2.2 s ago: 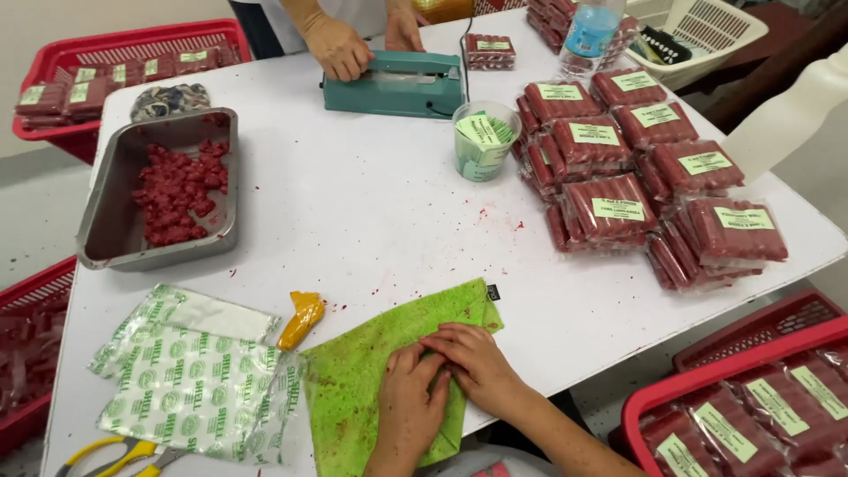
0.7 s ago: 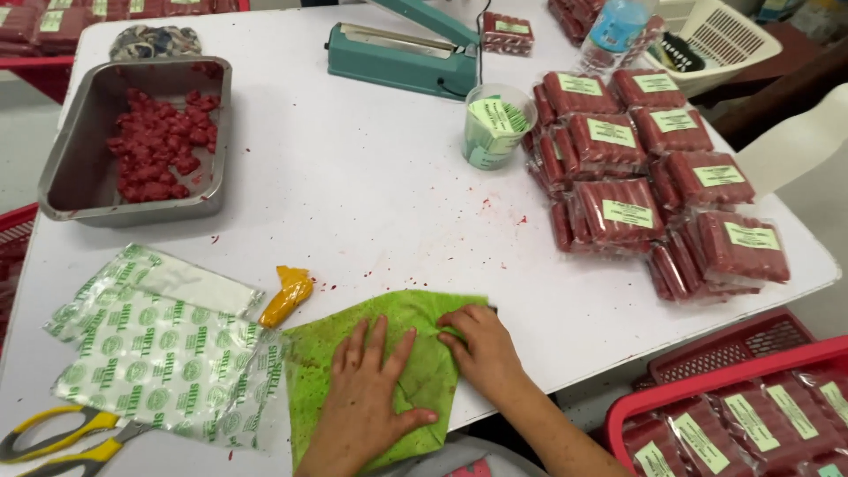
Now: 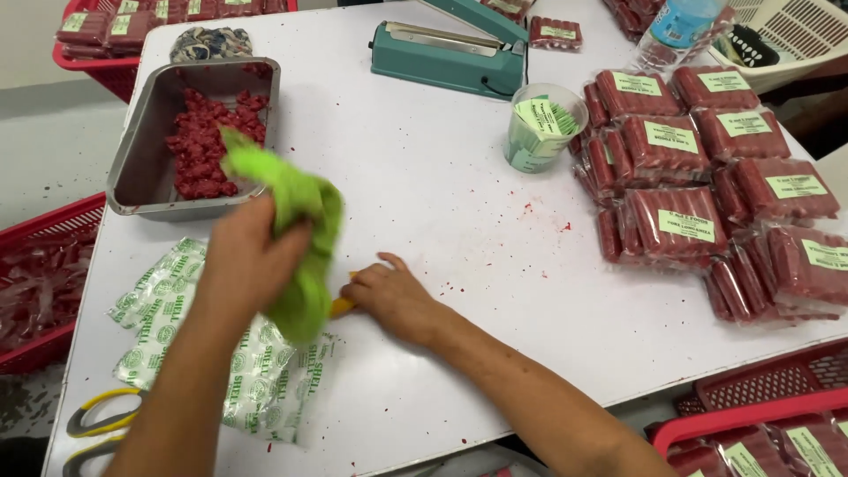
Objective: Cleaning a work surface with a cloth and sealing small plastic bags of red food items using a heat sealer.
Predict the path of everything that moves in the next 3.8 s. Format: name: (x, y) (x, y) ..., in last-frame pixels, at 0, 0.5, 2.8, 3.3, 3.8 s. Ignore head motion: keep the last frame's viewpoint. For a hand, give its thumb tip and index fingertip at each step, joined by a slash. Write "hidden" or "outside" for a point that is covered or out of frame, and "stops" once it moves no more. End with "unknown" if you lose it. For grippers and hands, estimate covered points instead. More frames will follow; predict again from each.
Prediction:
green cleaning cloth: (299, 225) (356, 210) (375, 249) stops
small yellow plastic-wrapped bundle: (343, 303) (633, 353) hidden hidden (570, 343)
left hand: (313, 228)/(295, 221) (388, 241)/(388, 211) unknown
right hand: (352, 309)/(347, 295) (639, 363)/(630, 336) unknown

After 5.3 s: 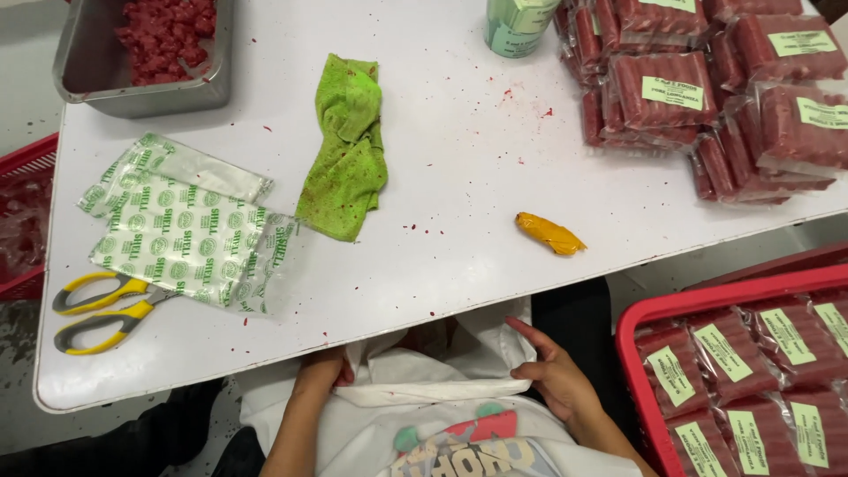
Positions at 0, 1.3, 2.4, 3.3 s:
green cleaning cloth: (344, 146) (443, 275) (408, 232) (393, 287)
white plastic bag: (435, 364) (481, 350) (458, 352) (469, 354)
left hand: (371, 361)/(359, 364) (456, 311)/(477, 264) (416, 231)/(436, 191) (368, 295)/(376, 246)
right hand: (514, 375)/(508, 318) (517, 364)/(519, 304) (517, 364)/(519, 308) (516, 361)/(515, 302)

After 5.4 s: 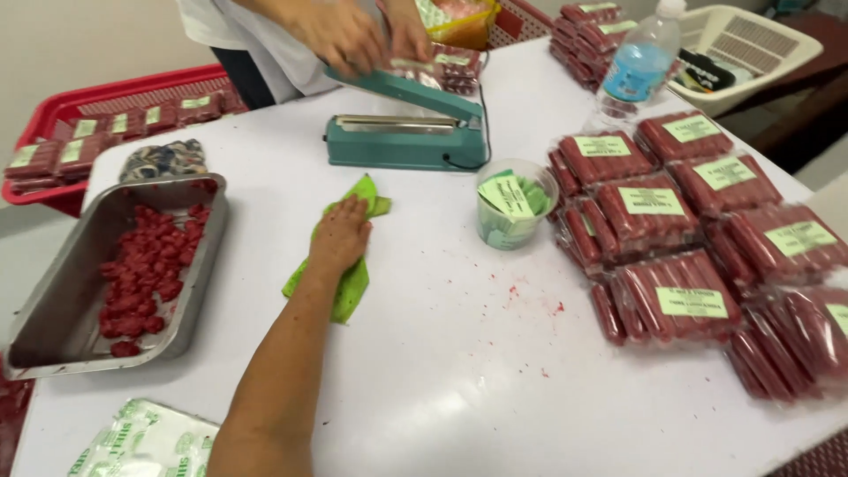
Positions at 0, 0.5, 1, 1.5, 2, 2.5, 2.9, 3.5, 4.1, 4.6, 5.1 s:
green cleaning cloth: (344, 258) (497, 316) (498, 402) (510, 428) (510, 428) outside outside outside (536, 435) outside outside
left hand: (370, 224)/(362, 202) (550, 298)/(564, 274) (592, 448)/(586, 388) (494, 471)/(520, 447) (342, 376)/(328, 340) outside outside outside (521, 385)/(550, 356) outside outside

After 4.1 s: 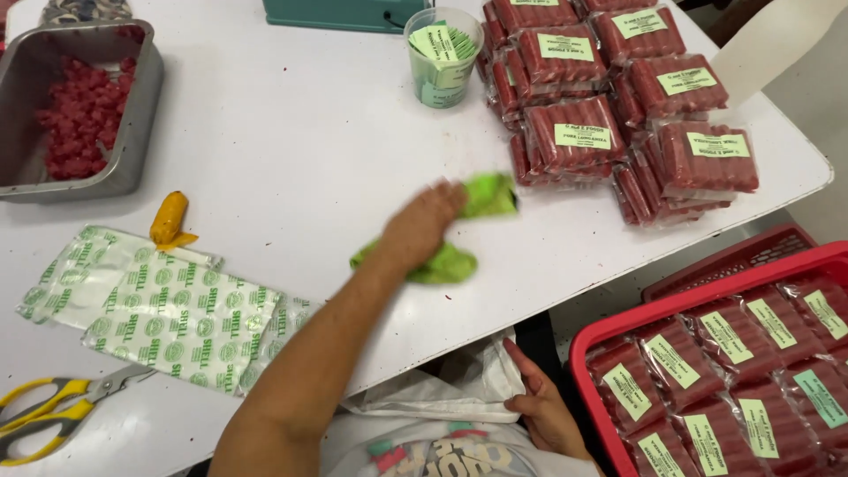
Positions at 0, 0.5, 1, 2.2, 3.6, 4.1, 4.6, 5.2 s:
green cleaning cloth: (440, 241) (421, 404) (347, 304) (497, 397) (448, 395) (444, 377) (646, 287) (517, 321)
white plastic bag: (450, 386) (471, 392) (447, 395) (507, 374) (491, 388) (498, 379) (486, 399) (504, 398)
left hand: (441, 218)/(465, 192) (446, 381)/(458, 357) (331, 305)/(336, 261) (483, 407)/(497, 396) (449, 392)/(449, 377) (429, 353)/(416, 339) (612, 233)/(585, 237) (527, 338)/(555, 312)
right hand: (506, 408)/(506, 343) (515, 429)/(512, 357) (510, 417)/(507, 352) (527, 419)/(534, 352) (527, 428)/(535, 360) (523, 432)/(533, 361) (530, 421)/(538, 353) (534, 415)/(534, 371)

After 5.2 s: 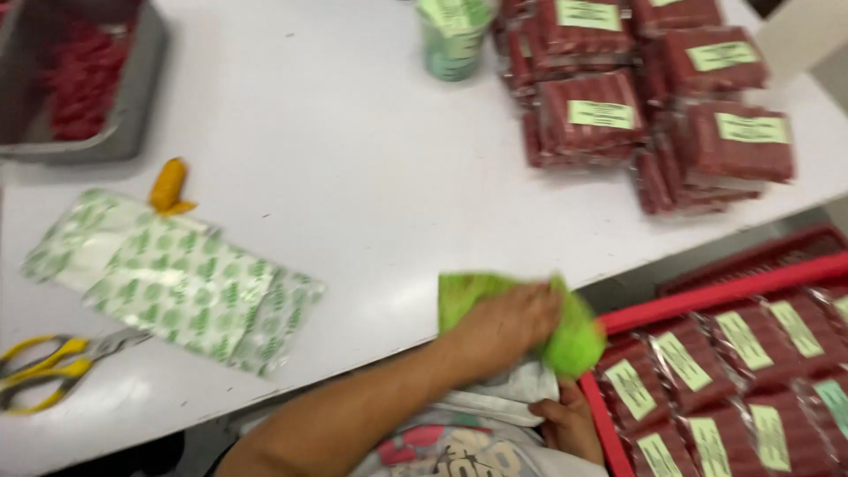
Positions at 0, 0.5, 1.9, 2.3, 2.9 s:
green cleaning cloth: (517, 315) (309, 202) (251, 68) (309, 63) (428, 320)
white plastic bag: (501, 391) (464, 372) hidden hidden (478, 376)
left hand: (528, 332)/(559, 308) (256, 199)/(282, 159) (253, 41)/(238, 31) (333, 46)/(328, 30) (446, 310)/(493, 303)
right hand: (531, 410)/(534, 366) (525, 406)/(539, 346) unknown

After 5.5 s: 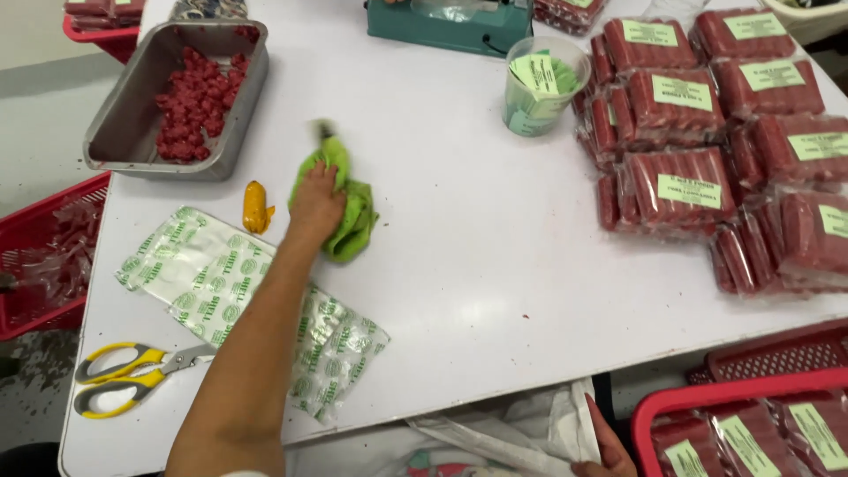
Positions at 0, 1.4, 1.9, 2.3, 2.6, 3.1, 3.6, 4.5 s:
green cleaning cloth: (339, 201) (526, 385) (439, 260) (535, 417) (445, 270) (552, 452) (495, 430) (333, 199)
white plastic bag: (517, 427) (527, 435) (519, 427) (534, 438) (519, 425) (546, 420) (536, 430) (518, 427)
left hand: (346, 191)/(335, 164) (497, 354)/(538, 329) (430, 272)/(448, 252) (503, 385)/(538, 368) (427, 270)/(437, 258) (521, 468)/(550, 434) (484, 451)/(474, 449) (356, 185)/(323, 147)
right hand: (576, 469)/(587, 399) outside/(602, 412) outside/(594, 408) outside/(600, 415) outside/(596, 411) outside/(596, 410) outside/(594, 413) outside/(597, 409)

